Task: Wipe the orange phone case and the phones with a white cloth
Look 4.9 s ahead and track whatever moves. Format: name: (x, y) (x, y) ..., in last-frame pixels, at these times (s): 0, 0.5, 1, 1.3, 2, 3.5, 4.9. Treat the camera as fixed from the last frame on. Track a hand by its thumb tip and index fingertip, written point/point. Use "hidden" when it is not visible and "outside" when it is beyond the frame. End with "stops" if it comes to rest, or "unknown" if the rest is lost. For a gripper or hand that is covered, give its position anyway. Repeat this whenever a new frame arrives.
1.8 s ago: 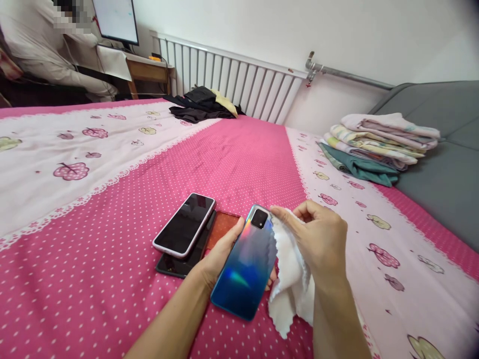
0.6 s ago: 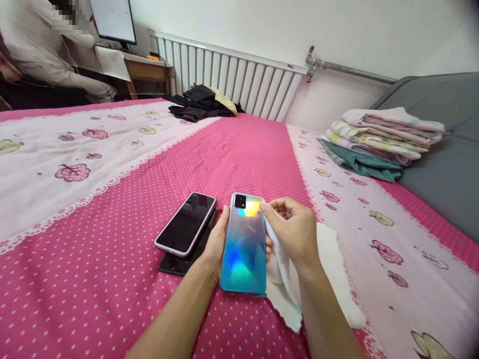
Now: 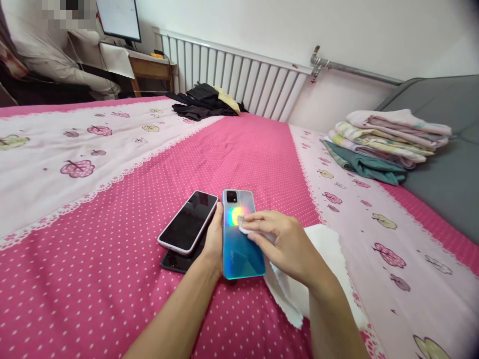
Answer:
blue iridescent phone: (242, 234) (242, 233) (251, 243) (250, 242) (251, 242) (245, 235) (231, 227)
left hand: (224, 203)/(253, 208) (226, 203)/(248, 214) (240, 211)/(261, 214) (240, 211)/(261, 209) (239, 211)/(266, 216) (228, 205)/(241, 226) (211, 202)/(248, 212)
right hand: (251, 232)/(239, 228) (239, 251)/(227, 255) (247, 221)/(240, 219) (248, 216)/(241, 214) (261, 210)/(255, 210) (232, 236)/(224, 238) (253, 267)/(242, 273)

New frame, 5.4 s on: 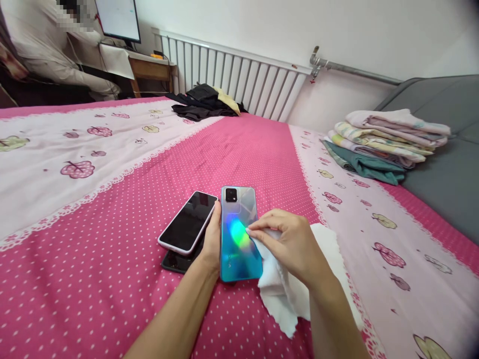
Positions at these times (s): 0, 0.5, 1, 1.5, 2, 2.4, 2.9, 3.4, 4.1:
blue iridescent phone: (240, 233) (248, 243) (242, 237) (237, 231) (244, 237) (246, 235) (245, 237) (240, 234) (244, 237)
white cloth: (298, 281) (292, 273) (305, 274) (302, 280) (294, 276) (307, 273) (302, 273) (291, 279) (293, 281)
left hand: (223, 201)/(253, 204) (237, 208)/(259, 210) (229, 204)/(250, 211) (217, 203)/(253, 216) (232, 205)/(252, 210) (230, 204)/(246, 221) (231, 206)/(254, 206) (223, 204)/(248, 207) (229, 204)/(251, 213)
right hand: (253, 229)/(247, 231) (269, 208)/(264, 208) (238, 236)/(231, 238) (248, 262)/(239, 269) (249, 224)/(243, 225) (231, 243)/(225, 247) (248, 219)/(240, 219) (258, 225)/(251, 225) (255, 236)/(248, 240)

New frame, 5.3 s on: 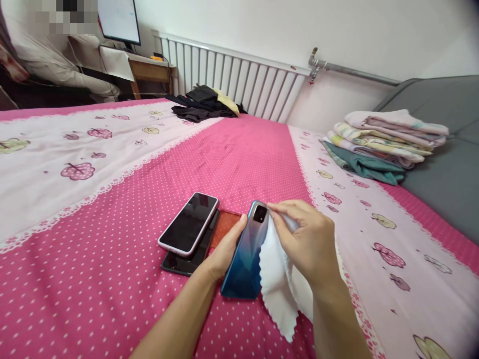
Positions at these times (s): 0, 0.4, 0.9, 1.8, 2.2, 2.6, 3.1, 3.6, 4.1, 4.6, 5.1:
blue iridescent phone: (249, 250) (249, 248) (248, 247) (250, 246) (252, 253) (250, 260) (252, 252) (249, 246) (246, 246) (241, 243) (240, 240)
left hand: (249, 217)/(271, 220) (249, 216)/(270, 220) (245, 213)/(270, 218) (245, 216)/(270, 224) (253, 221)/(272, 243) (259, 227)/(273, 246) (250, 221)/(273, 235) (240, 215)/(268, 223) (234, 209)/(258, 213) (228, 206)/(257, 211) (225, 205)/(250, 211)
right hand: (275, 211)/(267, 206) (272, 215)/(267, 213) (262, 229)/(253, 229) (271, 214)/(276, 211) (278, 210)/(284, 202) (274, 213)/(275, 207) (284, 209)/(278, 204) (285, 208)/(280, 203) (283, 205)/(284, 197) (264, 219)/(261, 216) (259, 226)/(253, 224)

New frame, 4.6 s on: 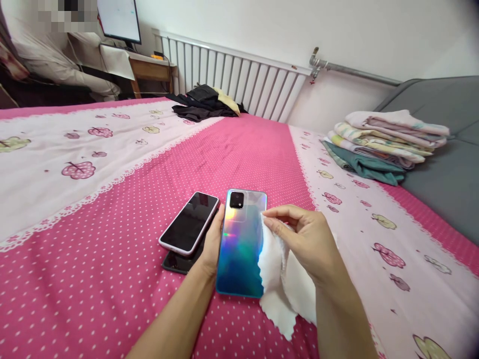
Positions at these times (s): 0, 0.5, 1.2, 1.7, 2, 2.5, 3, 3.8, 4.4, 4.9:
blue iridescent phone: (242, 242) (241, 239) (232, 229) (228, 227) (227, 226) (224, 225) (223, 224) (236, 221) (263, 216) (244, 229)
white cloth: (287, 276) (289, 279) (291, 285) (292, 288) (292, 287) (302, 274) (306, 271) (305, 273) (273, 275) (282, 277)
left hand: (229, 205)/(258, 211) (227, 205)/(252, 210) (212, 203)/(241, 207) (209, 203)/(236, 205) (208, 203)/(234, 204) (202, 205)/(233, 206) (201, 204)/(231, 211) (222, 205)/(247, 216) (247, 225)/(256, 204) (237, 212)/(254, 211)
right hand: (265, 218)/(262, 215) (260, 225)/(254, 224) (255, 247)/(248, 249) (257, 259)/(251, 264) (255, 259)/(245, 265) (242, 262)/(230, 268) (228, 269)/(219, 275) (234, 241)/(227, 244) (266, 217)/(262, 214) (249, 223)/(246, 223)

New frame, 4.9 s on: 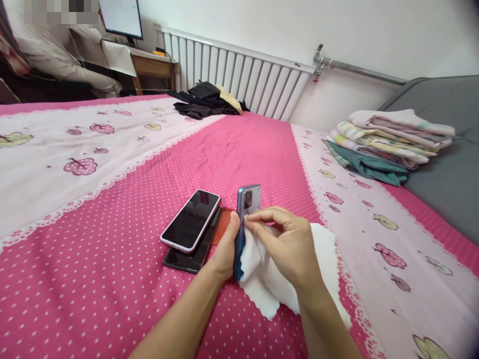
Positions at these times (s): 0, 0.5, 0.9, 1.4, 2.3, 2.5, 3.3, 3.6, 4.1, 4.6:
blue iridescent phone: (245, 227) (228, 223) (229, 224) (245, 239) (248, 247) (249, 247) (249, 249) (250, 253) (245, 241) (236, 230)
white cloth: (283, 275) (301, 264) (294, 280) (287, 267) (292, 272) (290, 271) (291, 274) (290, 268) (290, 277) (305, 262)
left hand: (238, 210)/(255, 209) (205, 199)/(241, 204) (204, 198)/(244, 204) (231, 203)/(265, 220) (238, 209)/(278, 228) (240, 210)/(276, 226) (245, 211)/(270, 218) (249, 214)/(276, 222) (238, 205)/(262, 207) (220, 200)/(250, 210)
right hand: (250, 221)/(247, 221) (239, 261)/(229, 266) (285, 240)/(279, 243) (276, 207)/(273, 202) (278, 211)/(275, 210) (278, 209)/(275, 207) (263, 226)/(259, 225) (279, 206)/(277, 205) (253, 231)/(248, 231) (238, 279)/(229, 284)

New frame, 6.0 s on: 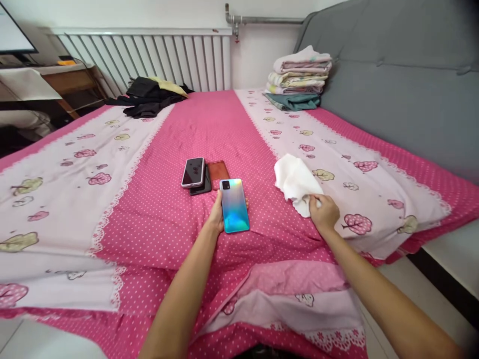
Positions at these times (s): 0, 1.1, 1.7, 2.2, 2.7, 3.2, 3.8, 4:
blue iridescent phone: (234, 205) (228, 210) (208, 206) (217, 194) (220, 197) (220, 196) (194, 200) (192, 202)
white cloth: (296, 182) (293, 185) (266, 194) (266, 194) (266, 194) (266, 194) (266, 194) (278, 187)
left hand: (220, 191)/(242, 192) (212, 195)/(237, 199) (194, 198)/(211, 196) (206, 202)/(195, 183) (217, 211)/(215, 192) (216, 211)/(216, 193) (202, 200)/(210, 196) (196, 198)/(207, 194)
right hand: (314, 197)/(311, 196) (314, 197)/(312, 195) (219, 238)/(222, 204) (224, 216)/(221, 203) (227, 218)/(224, 203) (225, 220)/(222, 206) (292, 195)/(297, 184) (301, 199)/(306, 194)

